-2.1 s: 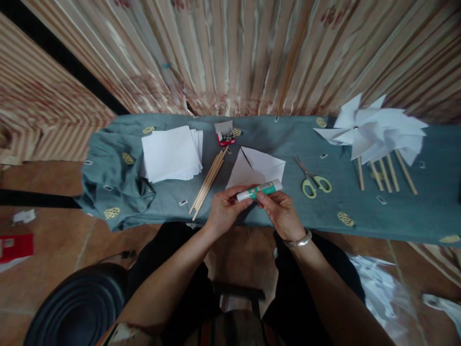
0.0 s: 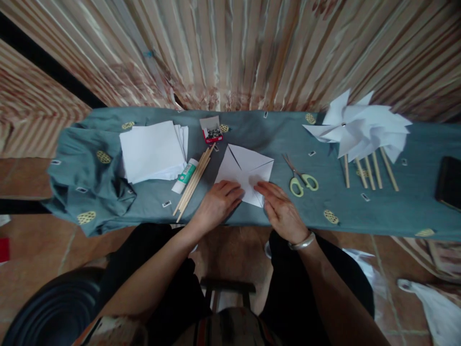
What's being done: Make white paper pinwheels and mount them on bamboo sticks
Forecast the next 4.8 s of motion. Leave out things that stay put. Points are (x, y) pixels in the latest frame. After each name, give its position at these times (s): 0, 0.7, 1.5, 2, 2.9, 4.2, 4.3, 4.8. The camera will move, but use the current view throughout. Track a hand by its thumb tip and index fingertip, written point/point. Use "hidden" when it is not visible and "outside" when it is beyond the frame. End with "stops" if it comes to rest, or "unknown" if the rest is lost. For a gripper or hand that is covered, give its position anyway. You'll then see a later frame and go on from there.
left hand: (240, 200)/(243, 193) (241, 197)/(244, 188) (241, 195)/(246, 192) (241, 195)/(245, 192) (241, 193)/(244, 192) (237, 192)/(238, 190) (236, 190)/(238, 190) (236, 188)/(237, 181)
right hand: (266, 201)/(252, 188) (252, 186)/(250, 181) (249, 185)/(243, 180) (250, 184)/(240, 177) (248, 185)/(238, 176) (274, 177)/(275, 167) (274, 180)/(273, 169) (257, 196)/(249, 188)

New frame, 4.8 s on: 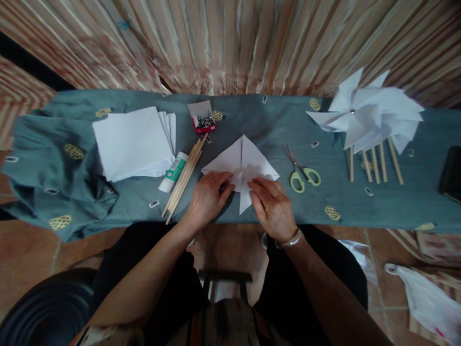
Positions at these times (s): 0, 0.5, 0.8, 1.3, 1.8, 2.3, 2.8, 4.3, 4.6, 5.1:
left hand: (231, 185)/(233, 177) (232, 186)/(234, 180) (231, 186)/(235, 179) (233, 185)/(237, 183) (233, 185)/(236, 183) (232, 185)/(236, 182) (231, 186)/(236, 183) (232, 186)/(236, 178) (233, 187)/(237, 182) (233, 196)/(237, 194)
right hand: (254, 194)/(245, 185) (250, 194)/(242, 184) (248, 194)/(238, 183) (247, 193)/(238, 183) (246, 192)/(238, 181) (245, 190)/(238, 179) (244, 186)/(236, 175) (261, 170)/(263, 154) (263, 172)/(263, 157) (263, 176)/(259, 163)

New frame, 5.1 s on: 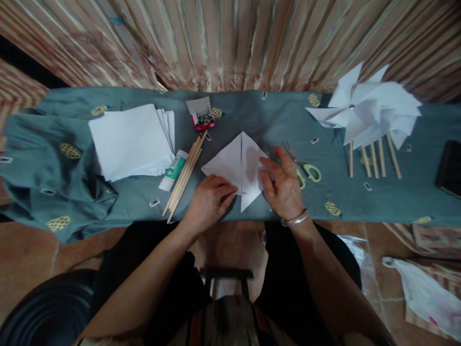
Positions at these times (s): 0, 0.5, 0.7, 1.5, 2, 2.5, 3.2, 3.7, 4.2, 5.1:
white paper square with diagonal cuts: (241, 172) (241, 172) (241, 171) (242, 170) (242, 170) (241, 169) (242, 169) (241, 171) (241, 174) (235, 187)
left hand: (234, 193)/(238, 191) (233, 189)/(237, 185) (231, 185)/(236, 181) (234, 180)/(238, 178) (233, 180)/(238, 178) (233, 180)/(237, 180) (234, 181)/(236, 181) (233, 185)/(236, 181) (232, 187)/(238, 177) (239, 218)/(244, 209)
right hand: (263, 173)/(259, 160) (261, 180)/(253, 170) (259, 181)/(252, 172) (258, 181)/(250, 171) (252, 183)/(241, 174) (249, 181)/(238, 175) (252, 181)/(239, 177) (264, 169)/(254, 156) (267, 174)/(263, 159) (265, 205)/(258, 196)

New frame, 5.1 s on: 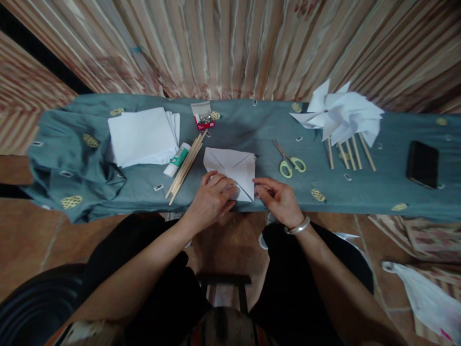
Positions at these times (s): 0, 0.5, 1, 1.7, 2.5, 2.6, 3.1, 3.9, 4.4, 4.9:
left hand: (234, 200)/(239, 192) (231, 200)/(232, 196) (228, 197)/(231, 194) (226, 195)/(231, 186) (225, 196)/(228, 191) stops
right hand: (256, 189)/(251, 183) (256, 193)/(246, 179) (247, 198)/(242, 184) (234, 182)/(233, 183) (231, 178)/(232, 183) (231, 178)/(232, 183) (231, 179)/(232, 182) (232, 182)/(224, 177) (232, 183)/(222, 178) (242, 172)/(231, 168)

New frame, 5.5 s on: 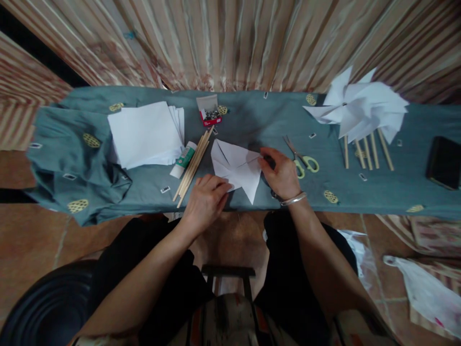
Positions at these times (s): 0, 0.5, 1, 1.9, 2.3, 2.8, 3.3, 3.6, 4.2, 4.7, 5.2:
white paper square with diagonal cuts: (235, 169) (233, 168) (232, 169) (245, 166) (242, 165) (241, 168) (239, 167) (238, 166) stops
left hand: (227, 192)/(232, 187) (235, 198)/(236, 187) (247, 205)/(249, 195) (244, 205)/(248, 200) (232, 190)/(231, 183) (245, 193)/(246, 189) (242, 189)/(244, 190) (238, 188)/(241, 177) (236, 189)/(241, 184) stops
right hand: (260, 161)/(257, 151) (268, 165)/(264, 156) (269, 166)/(264, 157) (277, 163)/(275, 156) (266, 185)/(266, 177) (261, 190)/(257, 186) (253, 185)/(250, 182) (246, 177)/(246, 178) (242, 171)/(242, 174) stops

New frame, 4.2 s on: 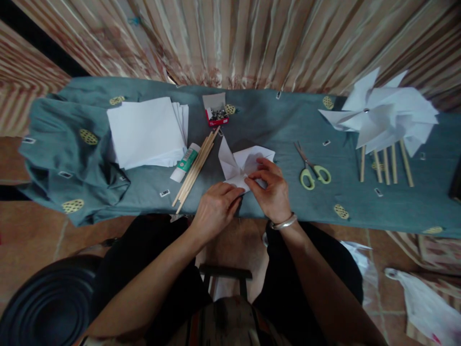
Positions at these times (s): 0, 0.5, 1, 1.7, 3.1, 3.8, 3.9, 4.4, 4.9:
right hand: (247, 178)/(247, 181) (246, 177)/(246, 180) (245, 176)/(245, 179) (243, 175)/(244, 178) (248, 180)/(246, 179) (247, 181)/(242, 180) (247, 182)/(241, 178) (247, 182)/(239, 176) (246, 185)/(236, 174)

